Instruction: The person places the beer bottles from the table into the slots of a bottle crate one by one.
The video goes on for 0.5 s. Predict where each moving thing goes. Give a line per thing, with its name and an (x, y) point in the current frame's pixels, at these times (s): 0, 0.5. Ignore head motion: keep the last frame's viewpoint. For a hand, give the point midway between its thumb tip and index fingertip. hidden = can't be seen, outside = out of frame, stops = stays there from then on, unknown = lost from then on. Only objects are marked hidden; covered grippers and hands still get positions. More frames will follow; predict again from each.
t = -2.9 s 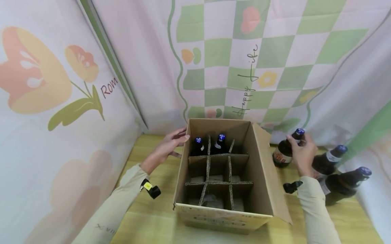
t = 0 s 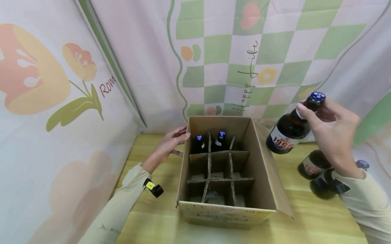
brown beer bottle with blue cap: (292, 127) (282, 123)
right hand: (311, 104) (297, 93)

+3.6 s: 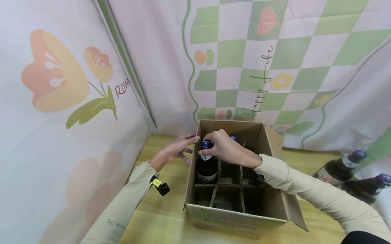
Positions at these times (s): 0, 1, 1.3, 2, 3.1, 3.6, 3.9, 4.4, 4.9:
brown beer bottle with blue cap: (206, 165) (206, 174) stops
brown beer bottle with blue cap: (339, 169) (339, 169) (339, 169) (339, 169) (339, 169) (339, 169) (330, 174) (327, 166) (319, 161)
right hand: (211, 152) (211, 169) (210, 168) (218, 151) (281, 128) (322, 133) (344, 146) (352, 149) (343, 139)

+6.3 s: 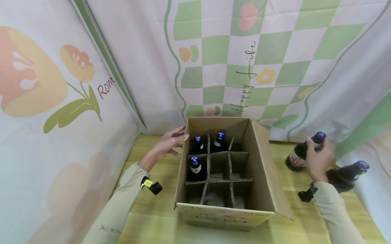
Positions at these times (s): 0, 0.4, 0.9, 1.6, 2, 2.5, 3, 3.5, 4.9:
brown beer bottle with blue cap: (301, 155) (302, 154) (303, 154) (302, 157) (299, 160) (294, 162) (290, 159) (290, 155) hidden
right hand: (319, 137) (323, 137) (319, 139) (319, 141) (315, 144) (308, 144) (307, 138) (310, 132) (311, 100)

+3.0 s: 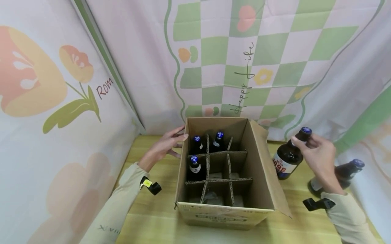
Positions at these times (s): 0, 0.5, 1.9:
brown beer bottle with blue cap: (290, 156) (292, 149) (289, 127)
right hand: (304, 137) (307, 131) (308, 99)

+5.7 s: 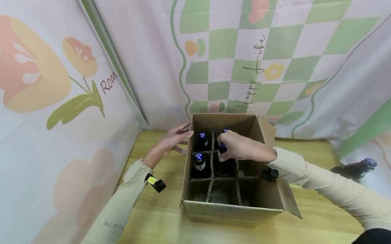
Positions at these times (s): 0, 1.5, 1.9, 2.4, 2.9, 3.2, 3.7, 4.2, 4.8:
brown beer bottle with blue cap: (353, 171) (353, 171) (353, 171) (353, 171) (353, 171) (353, 171) (353, 171) (343, 178) (329, 164)
right hand: (229, 156) (232, 158) (231, 148) (242, 132) (266, 120) (289, 115) (328, 126) (362, 157) (336, 144)

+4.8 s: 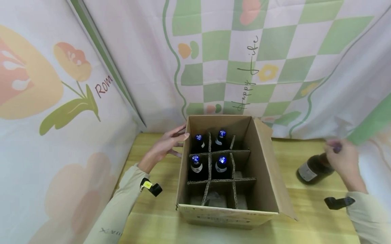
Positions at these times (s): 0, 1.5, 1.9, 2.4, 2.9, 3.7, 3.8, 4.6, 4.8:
brown beer bottle with blue cap: (318, 167) (289, 153) (292, 152) (293, 153) (293, 152) (296, 151) (296, 151) hidden hidden
right hand: (333, 144) (300, 144) (300, 142) (302, 139) (306, 136) (313, 127) (312, 126) (312, 120) (315, 114)

